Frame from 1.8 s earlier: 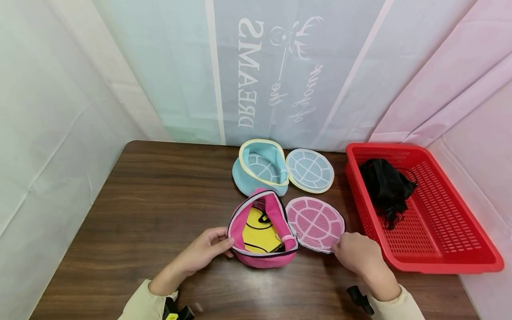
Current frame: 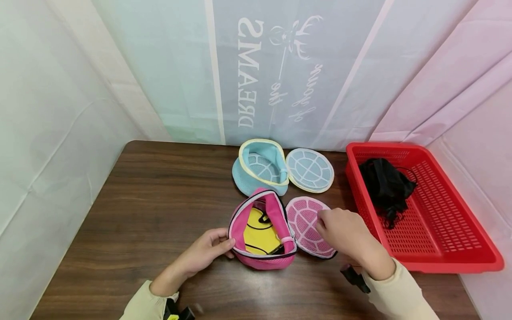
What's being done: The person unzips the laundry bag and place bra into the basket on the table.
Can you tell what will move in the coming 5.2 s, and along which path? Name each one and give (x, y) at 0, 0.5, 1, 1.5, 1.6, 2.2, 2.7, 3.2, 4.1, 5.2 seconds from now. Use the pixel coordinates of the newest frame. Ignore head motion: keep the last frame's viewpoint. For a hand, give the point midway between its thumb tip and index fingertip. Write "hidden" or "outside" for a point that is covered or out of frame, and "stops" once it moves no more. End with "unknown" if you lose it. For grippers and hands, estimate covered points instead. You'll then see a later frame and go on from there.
right hand: (326, 229) (296, 215) (270, 220) (258, 220) (257, 221) (257, 221) (253, 222) (254, 222) (262, 227) (258, 223)

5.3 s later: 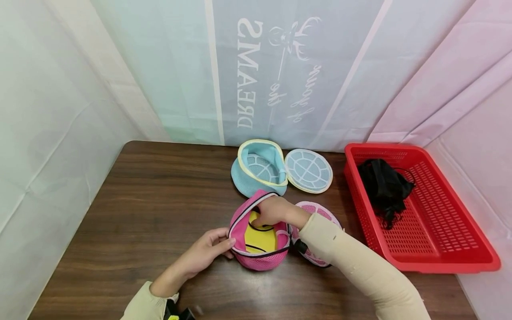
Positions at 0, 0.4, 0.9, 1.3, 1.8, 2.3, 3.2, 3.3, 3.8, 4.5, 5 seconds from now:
yellow bra with black trim: (260, 236) (260, 235) (261, 236) (262, 236) (264, 235) (266, 234) (263, 229) (262, 228) (261, 223) (269, 209) (288, 194)
right hand: (256, 223) (259, 224) (264, 224) (266, 224) (275, 221) (284, 219) (287, 211) (286, 210) (284, 206) (294, 190) (312, 176)

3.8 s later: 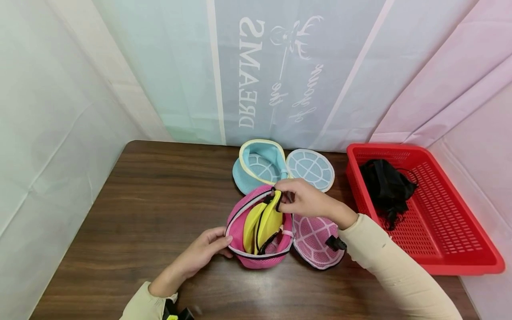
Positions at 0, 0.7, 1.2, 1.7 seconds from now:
yellow bra with black trim: (262, 223) (270, 208) (289, 193) (332, 181)
right hand: (285, 206) (296, 190) (314, 176) (360, 165)

